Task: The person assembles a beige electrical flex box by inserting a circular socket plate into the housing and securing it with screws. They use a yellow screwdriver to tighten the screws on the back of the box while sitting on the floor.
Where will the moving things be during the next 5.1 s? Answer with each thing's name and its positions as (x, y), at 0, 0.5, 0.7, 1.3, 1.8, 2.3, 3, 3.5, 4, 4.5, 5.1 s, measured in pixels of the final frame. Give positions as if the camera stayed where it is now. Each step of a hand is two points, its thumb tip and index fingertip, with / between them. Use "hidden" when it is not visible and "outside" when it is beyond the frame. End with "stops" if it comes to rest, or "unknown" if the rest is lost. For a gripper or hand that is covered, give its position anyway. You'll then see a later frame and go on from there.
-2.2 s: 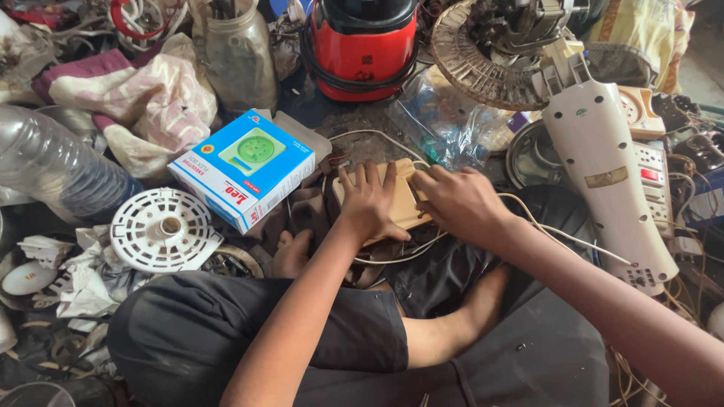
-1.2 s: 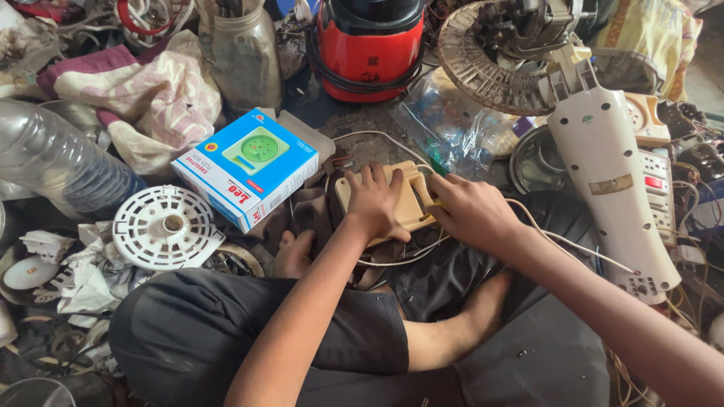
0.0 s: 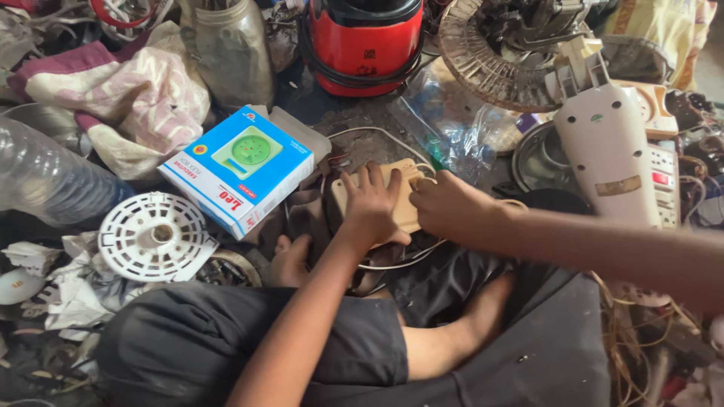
yellow screwdriver: (430, 193) (424, 186) (422, 184) hidden hidden (452, 205) (487, 245) (455, 226) (447, 219) (447, 216) (427, 212)
left hand: (407, 241)/(396, 167) (406, 244)/(394, 168) (409, 241)/(395, 168) (412, 238)/(396, 167) (411, 240)/(395, 168) (406, 242)/(391, 169) (394, 248)/(383, 175) stops
right hand: (443, 221)/(441, 213) (454, 228)/(457, 228) (440, 222)/(443, 213) (446, 220)/(440, 213) (448, 220)/(449, 216) (449, 193)/(466, 190) (494, 239)/(497, 243) (454, 239)/(457, 220) (449, 228)/(450, 209) (445, 224)/(450, 206) (429, 222)/(425, 203)

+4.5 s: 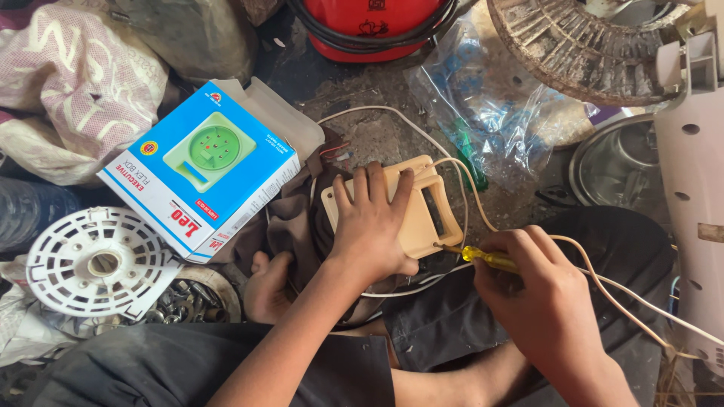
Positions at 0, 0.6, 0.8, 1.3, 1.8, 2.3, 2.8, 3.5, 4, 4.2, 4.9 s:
yellow screwdriver: (482, 257) (454, 249) (443, 249) (452, 253) (455, 260) (458, 258) (458, 243) (459, 243) (468, 247) (528, 258) (492, 264)
right hand: (478, 267)/(489, 244) (455, 262)/(453, 238) (449, 269)/(444, 241) (459, 273)/(449, 237) (453, 271)/(440, 239) (455, 271)/(441, 233) (452, 255)/(461, 232) (454, 247)/(465, 226) (459, 243)/(480, 226) (521, 265)/(542, 247) (486, 275)/(507, 253)

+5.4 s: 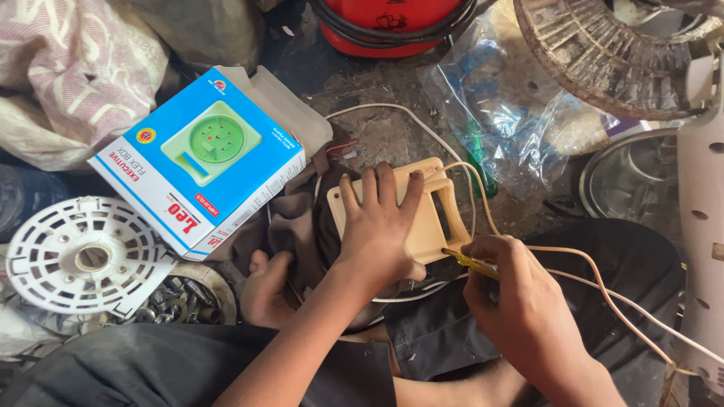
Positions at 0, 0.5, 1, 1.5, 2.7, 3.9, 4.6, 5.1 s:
beige flex box with cord: (399, 217) (397, 216) (398, 215) (398, 212) (406, 208) (408, 205) (410, 210) (417, 213)
yellow screwdriver: (475, 265) (461, 256) (459, 261) (457, 276) hidden (534, 353) (508, 351) (481, 321)
left hand: (415, 274)/(413, 170) (416, 272)/(413, 170) (422, 271)/(419, 172) (424, 271)/(423, 174) (430, 268)/(428, 170) (423, 263)/(426, 163) (425, 262)/(426, 168) (435, 265)/(435, 165)
right hand: (472, 279)/(482, 249) (465, 274)/(467, 252) (462, 261)/(473, 247) (459, 281)/(458, 266) (479, 258)/(474, 251) (528, 372)/(539, 352) (501, 371)/(520, 354) (499, 349)/(511, 346)

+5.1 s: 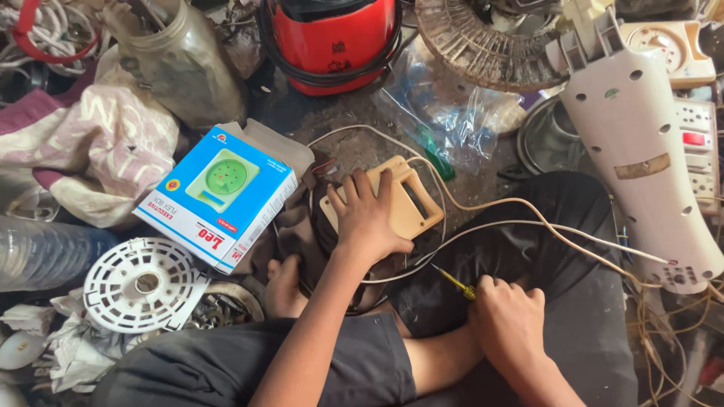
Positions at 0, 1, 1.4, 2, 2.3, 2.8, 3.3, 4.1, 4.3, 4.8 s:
beige flex box with cord: (381, 207) (361, 216) (354, 212) (352, 207) (358, 216) (285, 235) (289, 289) (351, 239) (335, 249) (298, 259)
yellow screwdriver: (459, 285) (377, 198) (355, 179) (375, 184) (386, 173) (522, 160) (544, 292) (549, 284) (493, 275) (493, 365)
left hand: (407, 246)/(384, 165) (318, 216)/(296, 199) (317, 214)/(301, 208) (319, 215)/(298, 207) (327, 220)/(310, 196) (215, 270)/(198, 239) (252, 323)/(208, 281) (325, 256)/(299, 222) (289, 284)/(254, 251) (254, 284)/(219, 259)
right hand: (479, 304)/(488, 298) (377, 226)/(373, 223) (351, 205)/(347, 196) (361, 206)/(359, 196) (369, 199)/(366, 190) (513, 149)/(518, 145) (525, 307)/(520, 294) (536, 291)/(537, 280) (501, 299)/(497, 286) (498, 391)/(498, 383)

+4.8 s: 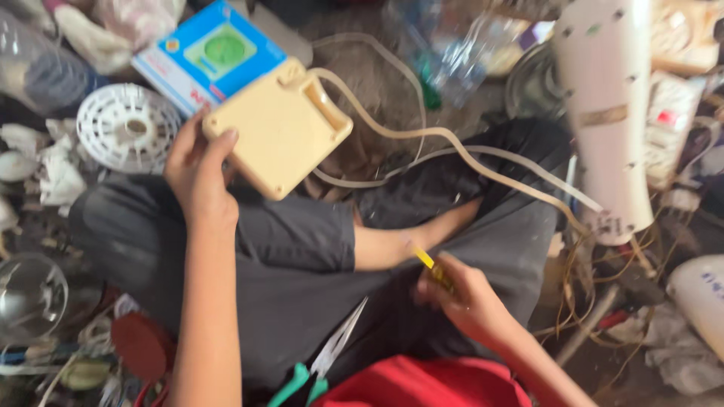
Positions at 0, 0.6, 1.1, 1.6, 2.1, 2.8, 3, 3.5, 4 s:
beige flex box with cord: (277, 129) (271, 120) (237, 61) (210, 62) (224, 63) (230, 70) (230, 47) (249, 18) (263, 17)
yellow screwdriver: (430, 265) (333, 176) hidden hidden hidden hidden hidden (502, 216) hidden
dark brown cloth: (345, 164) (344, 153) (477, 99) (563, 82) (612, 228) (615, 339) (609, 285) hidden hidden
left hand: (233, 135)/(207, 107) (204, 122)/(200, 106) (153, 72)/(155, 58) (134, 71)/(135, 55) (152, 74)/(141, 62) (161, 79)/(156, 56) (156, 58)/(154, 36) (171, 32)/(169, 23) (172, 9)/(178, 13)
right hand: (428, 285)/(430, 279) (341, 184)/(345, 172) (573, 126)/(578, 125) (605, 155)/(614, 150) (579, 202)/(590, 194) (561, 297)/(575, 285) (535, 304)/(549, 291) (487, 230)/(494, 213) (539, 151)/(551, 151)

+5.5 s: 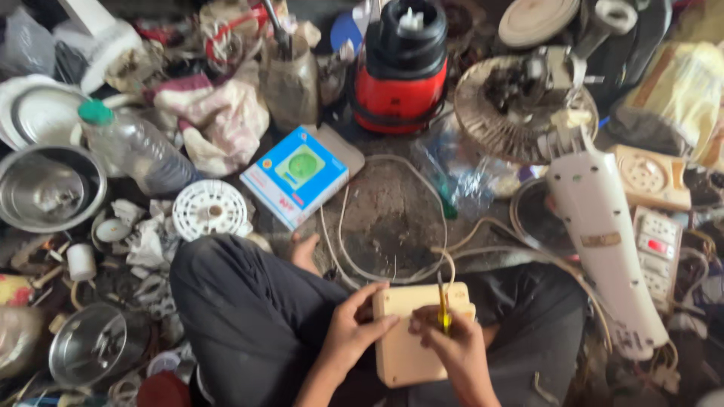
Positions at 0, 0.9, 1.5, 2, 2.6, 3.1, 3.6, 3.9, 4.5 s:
beige flex box with cord: (421, 333) (423, 325) (421, 324) (429, 328) (429, 328) (433, 321) stops
yellow screwdriver: (443, 309) (400, 297) (435, 310) (440, 319) (423, 308) (403, 293) (405, 288) (406, 284) (413, 288)
left hand: (395, 320)/(388, 284) (393, 320)/(392, 283) (394, 321)/(393, 281) (395, 319)/(396, 284) (395, 320)/(396, 283) (395, 312)/(398, 277) (403, 305)/(404, 271) stops
right hand: (423, 326)/(419, 314) (393, 302)/(397, 290) (433, 321)/(434, 295) (440, 330)/(451, 308) (421, 317)/(428, 296) (403, 314)/(403, 284) (416, 298)/(417, 283) (410, 295)/(411, 271) (413, 295)/(416, 272)

